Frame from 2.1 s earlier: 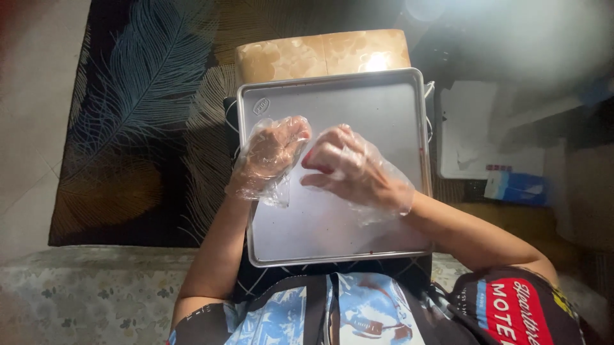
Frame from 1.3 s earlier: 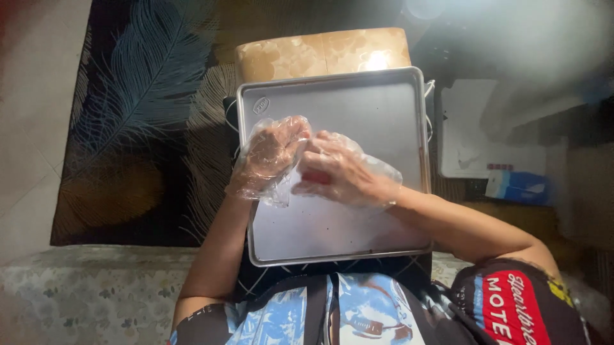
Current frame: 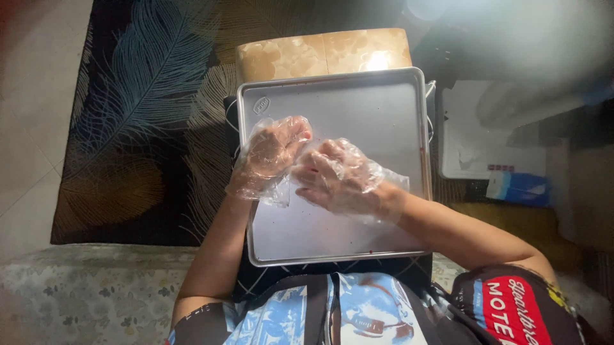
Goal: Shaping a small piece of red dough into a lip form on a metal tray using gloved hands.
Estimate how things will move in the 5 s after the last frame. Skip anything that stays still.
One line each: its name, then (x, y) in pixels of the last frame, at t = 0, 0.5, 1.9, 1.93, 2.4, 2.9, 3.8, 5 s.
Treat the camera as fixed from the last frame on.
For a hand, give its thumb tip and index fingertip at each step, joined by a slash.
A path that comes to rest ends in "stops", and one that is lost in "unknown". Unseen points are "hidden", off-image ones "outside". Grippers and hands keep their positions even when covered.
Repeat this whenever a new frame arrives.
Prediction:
small piece of red dough: (309, 172) (303, 185) (315, 168) (314, 171) (303, 189) (305, 168) (302, 159) (323, 154)
left hand: (273, 130)/(306, 129) (273, 132)/(304, 132) (309, 133)/(305, 136) (311, 134)/(307, 136) (311, 138)/(306, 139) (271, 138)/(285, 138) (306, 150)/(308, 143) (338, 167)/(340, 162)
right hand: (293, 196)/(303, 177) (304, 177)/(289, 180) (308, 180)/(321, 177) (308, 181)/(319, 174) (292, 190)/(297, 183) (285, 192)/(296, 173) (299, 173)/(292, 149) (338, 145)/(336, 149)

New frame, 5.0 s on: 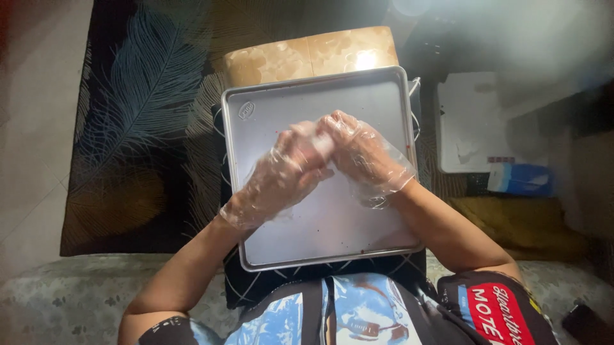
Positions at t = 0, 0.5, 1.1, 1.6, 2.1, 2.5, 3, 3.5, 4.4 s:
left hand: (323, 168)/(324, 162) (343, 170)/(317, 154) (324, 172)/(318, 170) (329, 162)/(319, 169) (328, 173)/(328, 175) (348, 172)/(328, 169) (331, 174)/(323, 171) (337, 166)/(323, 170) (331, 161)/(321, 168)
right hand: (326, 146)/(324, 149) (324, 150)/(327, 142) (330, 139)/(322, 134) (334, 130)/(320, 132) (333, 140)/(320, 134) (334, 145)/(324, 133) (329, 138)/(324, 135) (328, 131)/(321, 136) (330, 118)/(323, 134)

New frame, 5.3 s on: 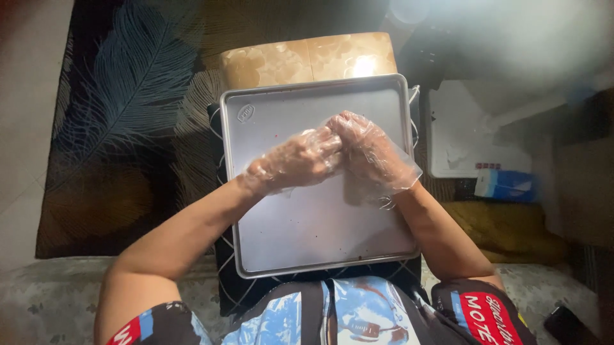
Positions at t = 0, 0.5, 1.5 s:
left hand: (343, 160)/(340, 160) (336, 168)/(324, 165) (294, 137)/(308, 138)
right hand: (334, 136)/(327, 137) (332, 135)/(327, 135) (307, 163)/(308, 141)

